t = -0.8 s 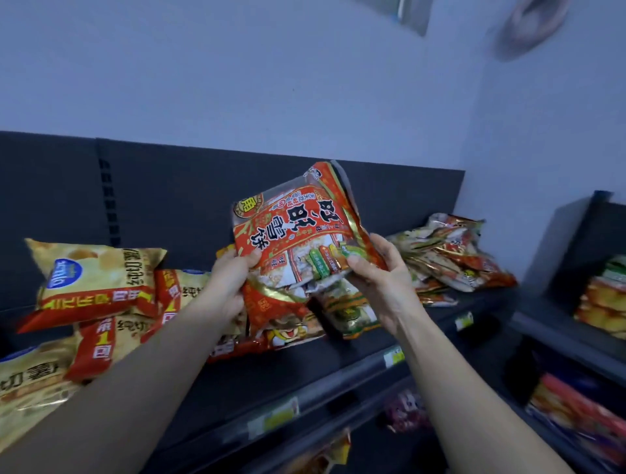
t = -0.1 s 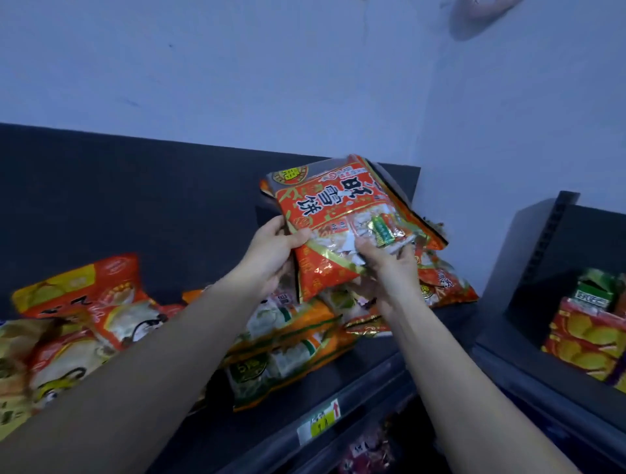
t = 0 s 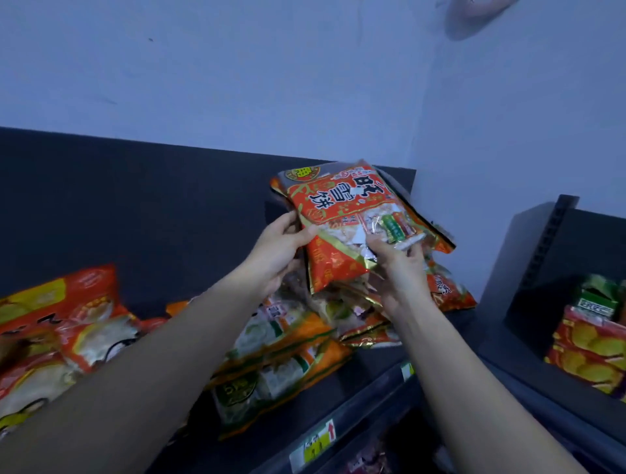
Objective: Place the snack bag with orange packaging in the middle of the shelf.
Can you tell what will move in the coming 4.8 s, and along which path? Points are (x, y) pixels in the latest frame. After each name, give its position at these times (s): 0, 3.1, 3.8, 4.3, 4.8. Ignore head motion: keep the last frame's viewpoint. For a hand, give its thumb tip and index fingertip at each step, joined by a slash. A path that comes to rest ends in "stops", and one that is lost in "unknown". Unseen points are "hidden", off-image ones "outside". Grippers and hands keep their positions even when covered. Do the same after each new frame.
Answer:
red-orange snow rice cracker bags: (350, 219) (423, 220) (407, 231) (396, 238) (391, 240)
white, red and gold rice cracker bag: hidden (359, 273) (340, 284) (349, 275) (339, 285)
left hand: (314, 226)/(313, 214) (378, 273)/(369, 249) (346, 279)/(339, 256) (367, 273)/(343, 252) (356, 279)/(327, 262)
right hand: (364, 239)/(387, 228) (425, 239)/(429, 236) unknown

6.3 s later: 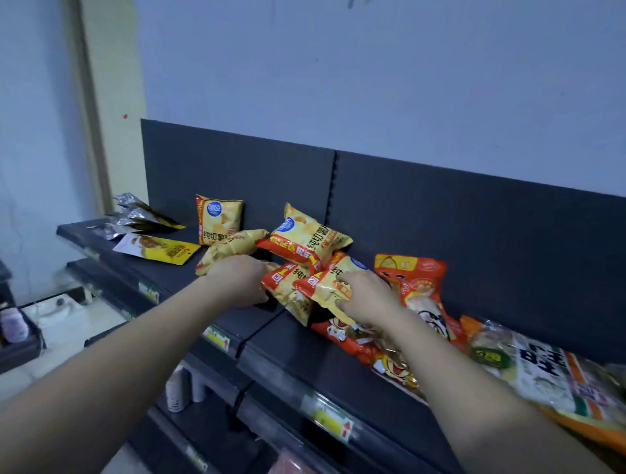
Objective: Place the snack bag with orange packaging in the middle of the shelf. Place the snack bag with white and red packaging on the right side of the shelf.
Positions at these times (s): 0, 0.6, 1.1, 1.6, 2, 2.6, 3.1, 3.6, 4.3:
yellow walnut pouch: (156, 248) (156, 248) (156, 248) (160, 247) (155, 250) (159, 226) (174, 207) (182, 221) (190, 223)
left hand: (266, 296)/(258, 280) (164, 282)/(157, 268) (137, 252)/(131, 243) (139, 248)/(141, 233) (144, 244)/(145, 236) (140, 238)/(138, 233) (134, 190)/(137, 192) (142, 208)/(145, 212) (152, 213)/(157, 214)
right hand: (338, 300)/(338, 276) (212, 269)/(218, 255) (170, 244)/(177, 233) (162, 257)/(182, 251) (167, 239)/(184, 237) (162, 213)/(171, 215) (184, 197)/(186, 197) (183, 200)/(202, 189) (184, 199)/(190, 188)

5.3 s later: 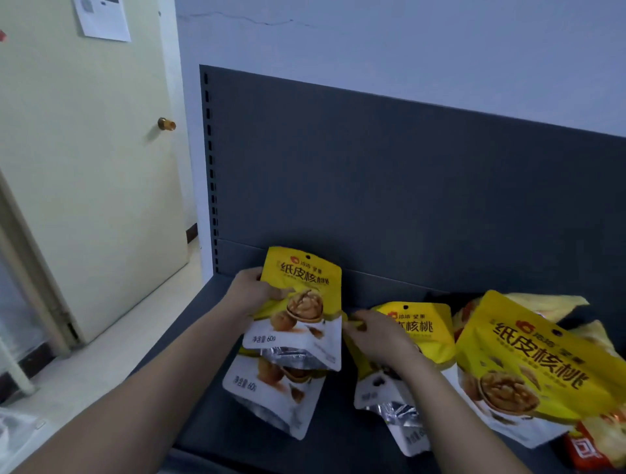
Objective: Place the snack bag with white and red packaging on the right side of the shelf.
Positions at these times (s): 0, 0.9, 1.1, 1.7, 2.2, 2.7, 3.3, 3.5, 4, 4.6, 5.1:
yellow walnut pouch: (298, 308) (291, 296) (301, 289) (311, 276) (312, 274) (331, 277) (322, 249) stops
yellow walnut pouch: (276, 386) (329, 244) (326, 238) (326, 230) (326, 230) (330, 221) stops
yellow herbal walnut pouch: (406, 352) (406, 352) (406, 352) (406, 352) (406, 352) (406, 352) (391, 385) (394, 390) (348, 350) (309, 337) (302, 307)
yellow walnut pouch: (406, 428) (406, 428) (406, 428) (406, 428) (406, 428) (406, 428) (406, 428) (409, 423) (416, 410) (442, 379) (418, 358)
left hand: (289, 296)/(287, 285) (270, 287)/(273, 275) (276, 282)/(278, 273) (286, 273)/(287, 268) (279, 275)/(281, 261) (302, 273)/(289, 248) (371, 345)/(353, 339) (370, 358)/(371, 344) (312, 333)/(319, 302) (279, 296)/(276, 288) (269, 265)/(266, 280)
right hand: (339, 318)/(344, 326) (345, 265)/(337, 268) (343, 271)/(341, 279) (353, 274)/(342, 272) (353, 268)/(345, 268) (377, 294)/(374, 283) (404, 341)/(413, 321) (426, 328)/(439, 312) (376, 369)/(398, 351) (435, 304)/(427, 306) (455, 307)/(464, 322)

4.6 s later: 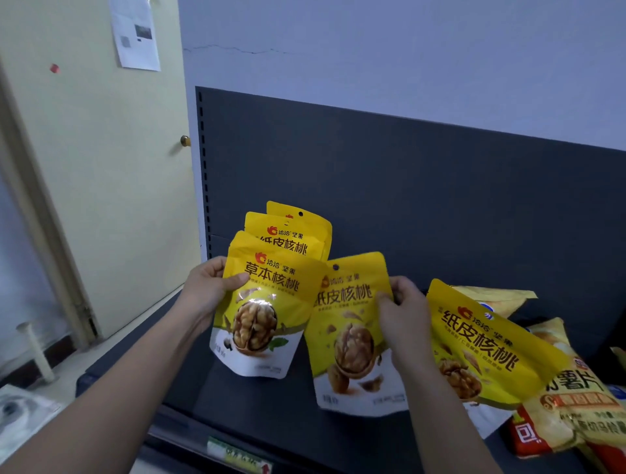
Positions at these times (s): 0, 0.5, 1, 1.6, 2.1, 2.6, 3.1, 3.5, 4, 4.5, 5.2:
yellow walnut pouch: (484, 359) (484, 359) (484, 359) (484, 359) (470, 363) (385, 354) (278, 329) (276, 324) (273, 330) (252, 319) (252, 319)
yellow herbal walnut pouch: (262, 308) (268, 287) (273, 247) (277, 242) stops
yellow walnut pouch: (354, 335) (342, 317) (273, 300) (265, 301) (264, 303) (266, 304) (273, 261) (266, 254) (273, 262) stops
yellow and red potato chip bag: (492, 301) (492, 301) (492, 301) (492, 301) (492, 301) (492, 301) (492, 301) (492, 301) (492, 301) (492, 301) (439, 322)
yellow and red potato chip bag: (560, 396) (560, 396) (560, 396) (560, 396) (560, 396) (560, 396) (560, 396) (560, 396) (560, 396) (560, 396) (539, 394)
left hand: (248, 278)/(246, 271) (243, 253)/(239, 265) (242, 248)/(241, 263) (224, 236)/(238, 237) (264, 239)/(266, 232) (260, 234)/(267, 230) (259, 237)/(263, 233) (258, 239)/(262, 240) (282, 227)/(282, 229) (453, 307)/(454, 291) (437, 297)/(447, 288)
right hand: (382, 288)/(372, 288) (392, 287)/(393, 297) (320, 289)/(313, 284) (310, 285)/(312, 276) (474, 305)/(490, 281) (399, 296)/(380, 287) (280, 264)/(262, 259) (273, 260)/(259, 256) (260, 269)/(273, 255) (507, 330)/(505, 307) (521, 338)/(549, 333)

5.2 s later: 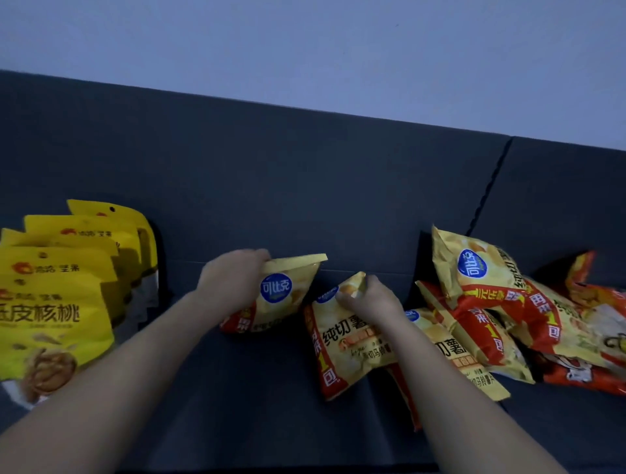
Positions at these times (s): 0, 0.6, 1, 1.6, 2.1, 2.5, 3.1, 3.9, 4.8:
yellow and red potato chip bag: (272, 293) (256, 271) (254, 271) (241, 277) (232, 278) (230, 277) (233, 257) stops
yellow and red potato chip bag: (349, 334) (301, 331) (280, 310) (317, 281) (311, 283) (309, 283) (316, 265) stops
yellow and red potato chip bag: (448, 364) (448, 364) (448, 364) (448, 364) (448, 364) (448, 364) (448, 364) (422, 364) (305, 324)
yellow and red potato chip bag: (481, 277) (481, 277) (481, 277) (481, 277) (481, 277) (481, 277) (475, 271) (449, 276) (404, 271)
left hand: (255, 270)/(267, 261) (238, 231)/(239, 230) (239, 228)/(236, 218) (233, 265)/(219, 255) (219, 268)/(206, 259) (228, 258)/(181, 220) (392, 301)/(383, 259) (430, 346)/(370, 325) (310, 335)/(250, 268)
right hand: (336, 291)/(365, 281) (307, 309)/(307, 298) (297, 296)/(302, 278) (338, 278)/(346, 264) (329, 273)/(339, 259) (334, 280)/(358, 259) (452, 280)/(466, 253) (458, 299)/(467, 239) (408, 272)/(430, 251)

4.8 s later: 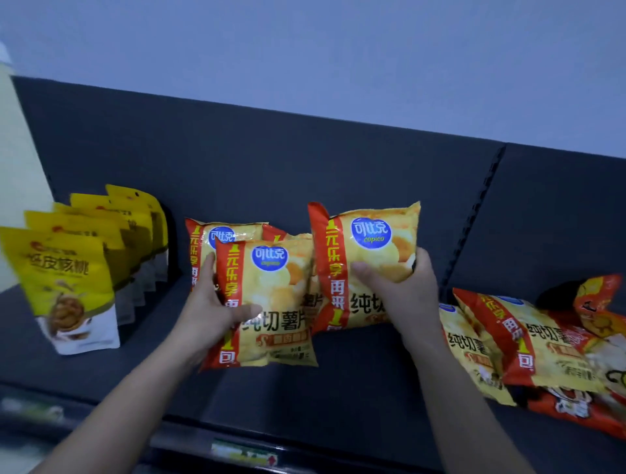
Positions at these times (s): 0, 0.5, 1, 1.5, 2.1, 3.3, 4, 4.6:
yellow and red potato chip bag: (264, 303) (204, 294) (210, 282) (207, 279) (207, 277) (219, 282) stops
yellow and red potato chip bag: (364, 266) (292, 315) (288, 305) (288, 301) (289, 299) (272, 293) stops
yellow and red potato chip bag: (471, 352) (471, 352) (471, 352) (471, 352) (471, 352) (456, 350) (435, 338) (328, 340)
yellow and red potato chip bag: (533, 340) (533, 340) (533, 340) (533, 340) (533, 340) (523, 340) (515, 341) (438, 345)
left hand: (263, 312)/(223, 248) (204, 319)/(165, 259) (200, 316)/(176, 254) (199, 315)/(166, 254) (198, 311)/(164, 252) (456, 331)/(427, 300) (443, 340)/(419, 319) (327, 363)/(289, 303)
right hand: (351, 262)/(387, 248) (273, 327)/(316, 297) (279, 337)/(325, 290) (276, 330)/(326, 282) (282, 335)/(332, 287) (531, 320)/(552, 315) (527, 318)/(521, 325) (480, 366)/(446, 327)

